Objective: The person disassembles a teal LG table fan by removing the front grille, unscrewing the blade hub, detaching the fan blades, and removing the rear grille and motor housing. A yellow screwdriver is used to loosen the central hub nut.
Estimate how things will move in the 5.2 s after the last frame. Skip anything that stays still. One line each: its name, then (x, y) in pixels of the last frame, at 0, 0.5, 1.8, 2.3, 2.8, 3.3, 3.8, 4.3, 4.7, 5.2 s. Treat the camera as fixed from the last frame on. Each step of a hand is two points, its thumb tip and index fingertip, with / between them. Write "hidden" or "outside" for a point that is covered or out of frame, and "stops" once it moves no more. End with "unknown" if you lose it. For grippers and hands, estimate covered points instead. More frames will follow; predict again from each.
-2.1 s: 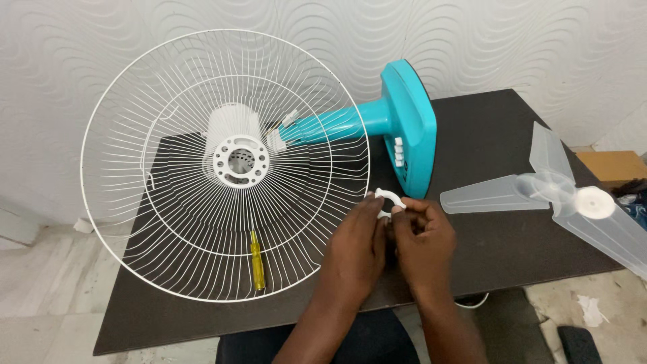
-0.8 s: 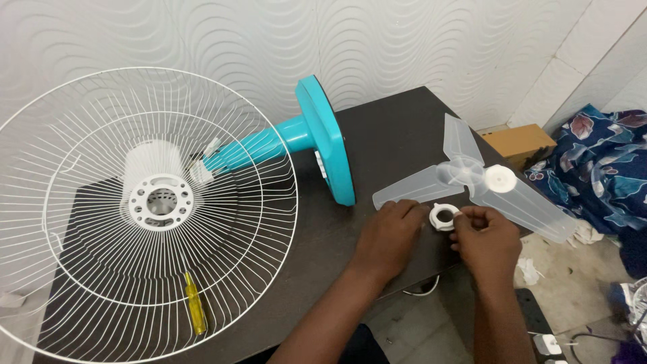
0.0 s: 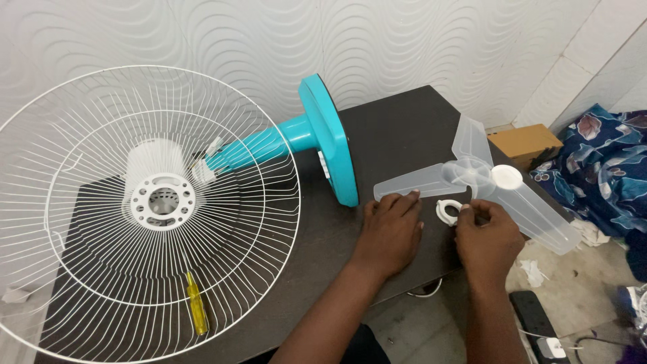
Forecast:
white wire fan grille: (163, 201) (163, 201) (145, 205) (149, 201) (156, 178) (153, 168) (160, 157) (156, 168) (151, 166) (150, 163)
yellow screwdriver: (196, 302) (196, 302) (196, 302) (196, 302) (196, 302) (196, 302) (196, 302) (150, 273) (142, 287) (125, 324)
left hand: (420, 227)/(418, 201) (416, 225)/(417, 204) (272, 243)/(297, 219) (282, 241)/(298, 222) (283, 244)/(298, 223) (258, 257)/(276, 248) (259, 259)/(275, 249) (166, 287)/(145, 289) (146, 305)/(132, 305) (102, 353)/(97, 330)
right hand: (467, 206)/(474, 203) (455, 211)/(465, 208) (283, 221)/(287, 210) (287, 223)/(284, 209) (296, 223)/(292, 209) (288, 232)/(286, 216) (274, 236)/(281, 208) (279, 232)/(288, 204) (277, 230)/(286, 203) (278, 229)/(289, 199)

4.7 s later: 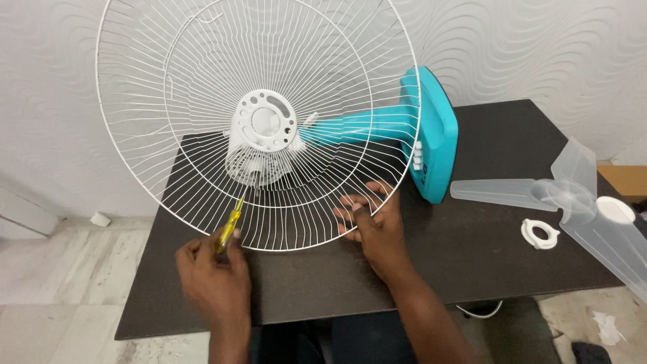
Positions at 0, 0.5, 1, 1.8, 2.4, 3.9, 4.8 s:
white wire fan grille: (265, 120) (267, 118) (263, 114) (285, 115) (384, 103) (594, 138) (550, 149)
yellow screwdriver: (231, 223) (203, 253) (214, 259) (226, 248) stops
left hand: (232, 239)/(220, 237) (183, 272)/(183, 252) (202, 253)/(187, 246) (215, 227)/(200, 207) (294, 203)/(292, 177) (530, 188)/(518, 180) (501, 193)/(471, 182)
right hand: (357, 205)/(369, 183) (358, 203)/(373, 180) (360, 204)/(373, 179) (392, 206)/(402, 172) (493, 206)/(497, 179) outside outside/(638, 230)

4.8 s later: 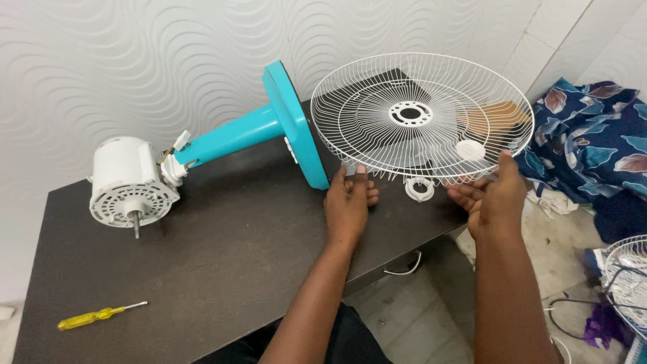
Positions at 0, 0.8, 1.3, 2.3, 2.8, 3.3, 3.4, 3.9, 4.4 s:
yellow screwdriver: (101, 315) (101, 315) (101, 315) (109, 278) (178, 239) (198, 202) (202, 198) (212, 197) (216, 191)
white fan motor: (129, 182) (129, 182) (129, 182) (129, 182) (129, 182) (117, 187) stops
left hand: (363, 168)/(346, 163) (336, 205)/(335, 205) (239, 221)/(242, 227) (147, 259)/(146, 254) (83, 235)/(107, 242) (105, 208)/(139, 218) (105, 208)/(138, 218) (116, 213)/(131, 224) (108, 215)/(137, 221)
right hand: (508, 153)/(481, 166) (338, 203)/(343, 213) (243, 216)/(247, 228) (169, 225)/(183, 224) (167, 247)/(176, 230) (176, 196)/(193, 197) (178, 188)/(195, 191) (190, 167)/(196, 169) (206, 153)/(201, 164)

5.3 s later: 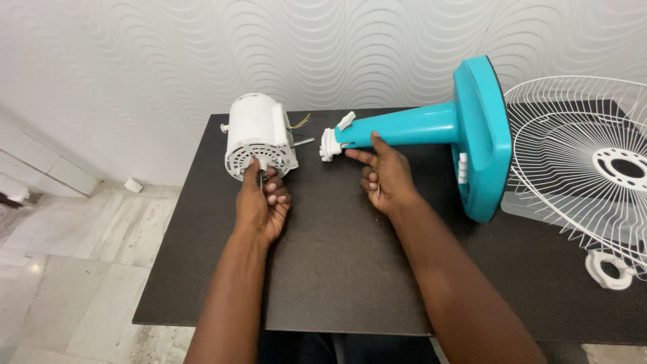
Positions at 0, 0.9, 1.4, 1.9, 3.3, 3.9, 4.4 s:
yellow screwdriver: (378, 174) (342, 181) (338, 178) (336, 173) (347, 168) (338, 181) (331, 177)
white fan motor: (258, 138) (258, 141) (264, 142) (277, 146) (270, 151) (263, 147) (263, 151)
left hand: (252, 160)/(269, 175) (252, 165)/(281, 173) (262, 160)/(295, 177) (288, 164)/(314, 189) (231, 153)/(279, 147) (233, 151)/(276, 146) (235, 154)/(271, 148)
right hand: (377, 133)/(362, 143) (321, 173)/(324, 170) (320, 173)/(321, 165) (312, 168)/(316, 154) (329, 157)/(326, 160) (347, 148)/(338, 170) (333, 166)/(335, 168)

